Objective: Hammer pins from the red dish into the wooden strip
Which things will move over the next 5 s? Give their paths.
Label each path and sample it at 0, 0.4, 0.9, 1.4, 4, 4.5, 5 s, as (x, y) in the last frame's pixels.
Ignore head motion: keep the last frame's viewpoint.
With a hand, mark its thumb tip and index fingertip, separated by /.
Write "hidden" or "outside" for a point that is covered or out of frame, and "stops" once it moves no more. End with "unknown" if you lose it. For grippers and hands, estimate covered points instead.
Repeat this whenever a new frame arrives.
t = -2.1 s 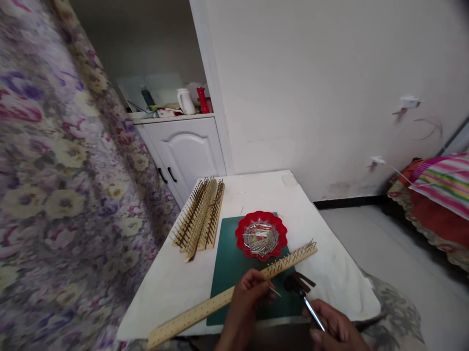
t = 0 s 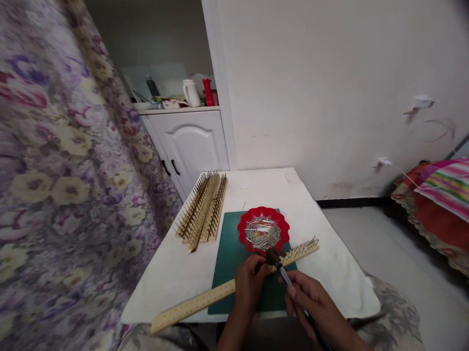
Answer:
claw hammer with metal shaft: (286, 278) (280, 276) (279, 278) (306, 297) (302, 308) (318, 308) (320, 317)
thin metal pin: hidden hidden hidden hidden (262, 238) (305, 315) (309, 322)
left hand: (265, 265)/(268, 267) (264, 267)/(268, 270) (264, 267)/(268, 269) (264, 267)/(267, 268) (267, 244)/(266, 238) (298, 301)/(292, 302) (310, 336)/(310, 342)
right hand: (288, 283)/(282, 285) (281, 281)/(276, 282) (280, 283)/(275, 282) (306, 301)/(301, 304) (306, 319)/(301, 325) (315, 324)/(309, 312) (317, 334)/(312, 322)

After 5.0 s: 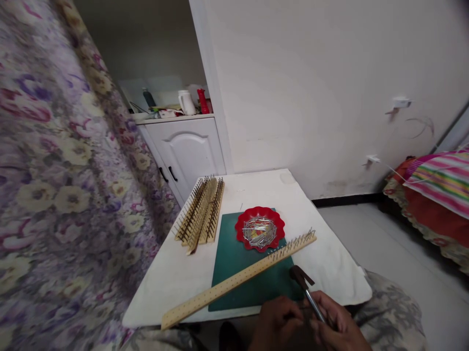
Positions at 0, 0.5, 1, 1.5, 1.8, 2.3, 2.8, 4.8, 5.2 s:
claw hammer with metal shaft: (313, 303) (313, 301) (317, 304) (315, 303) (299, 281) (286, 273) (285, 272) (296, 294) (305, 295)
thin metal pin: (303, 309) (271, 265) (271, 257) (271, 257) (272, 258) (269, 259) (268, 259) hidden hidden
thin metal pin: hidden hidden hidden hidden hidden hidden hidden (259, 229) (262, 257)
left hand: (305, 322)/(305, 328) (273, 272)/(275, 274) (272, 259)/(272, 261) (271, 259)/(272, 261) (271, 260)/(273, 263) (267, 263)/(272, 265) (267, 262)/(272, 265) (259, 231)/(260, 233) (260, 251)/(255, 253)
right hand: (310, 318)/(306, 309) (311, 314)/(304, 305) (315, 316)/(310, 312) (313, 313)/(311, 315) (300, 288)/(294, 289) (286, 278)/(281, 278) (286, 278)/(282, 279) (300, 303)/(292, 306) (302, 307)/(297, 302)

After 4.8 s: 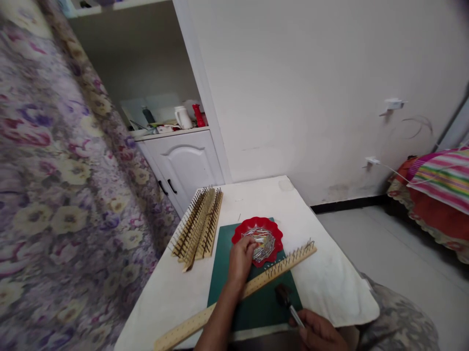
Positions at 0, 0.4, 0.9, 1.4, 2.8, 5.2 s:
claw hammer with metal shaft: (295, 316) (304, 317) (311, 313) (313, 314) (271, 287) hidden
thin metal pin: (256, 243) (258, 275) (299, 334) (275, 301) (259, 274) hidden
left hand: (255, 245)/(257, 247) (255, 268)/(251, 270) (295, 332)/(290, 334) (273, 305)/(277, 308) (260, 276)/(263, 282) (245, 247)/(250, 246)
right hand: (299, 326)/(292, 329) (301, 332)/(296, 325) (304, 328)/(305, 317) (306, 325)/(307, 318) (271, 294)/(269, 297) unknown

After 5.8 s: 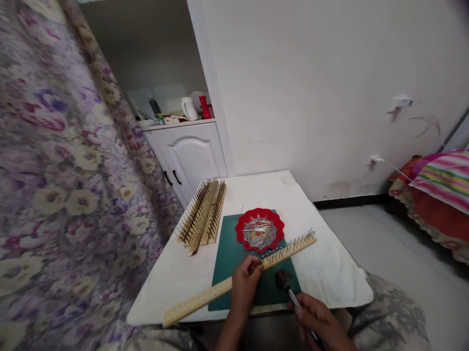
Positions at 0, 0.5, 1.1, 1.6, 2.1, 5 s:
claw hammer with metal shaft: (295, 300) (295, 300) (295, 298) (277, 273) (283, 278) hidden
left hand: (261, 265)/(261, 268) (264, 263)/(266, 268) (263, 264)/(266, 268) (263, 266)/(265, 273) (263, 266)/(266, 269) (255, 236)/(257, 236)
right hand: (294, 305)/(293, 312) (294, 305)/(291, 311) (294, 304)/(293, 309) (277, 279)/(275, 283) (282, 285)/(280, 287) unknown

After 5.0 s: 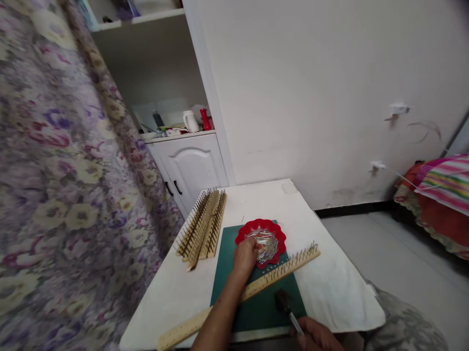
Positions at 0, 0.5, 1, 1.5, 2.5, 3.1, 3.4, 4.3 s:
claw hammer with metal shaft: hidden hidden hidden (306, 328) (309, 334) (303, 333) (302, 332) (270, 291)
thin metal pin: hidden hidden (258, 244) (278, 326) hidden (259, 276) stops
left hand: (256, 250)/(259, 250) (258, 248)/(259, 252) (255, 247)/(256, 246) (271, 312)/(268, 316) outside (258, 277)/(260, 280) (259, 277)/(261, 281) (259, 281)/(262, 286)

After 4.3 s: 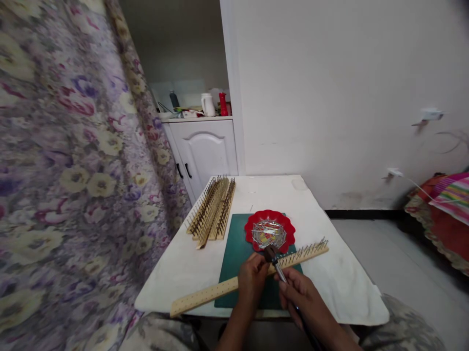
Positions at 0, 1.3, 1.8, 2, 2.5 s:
claw hammer with metal shaft: (281, 274) hidden hidden hidden (304, 311)
left hand: (267, 265)/(269, 270) (257, 232)/(260, 235) (258, 227)/(261, 228) (258, 228)/(262, 229) (263, 266)/(264, 270)

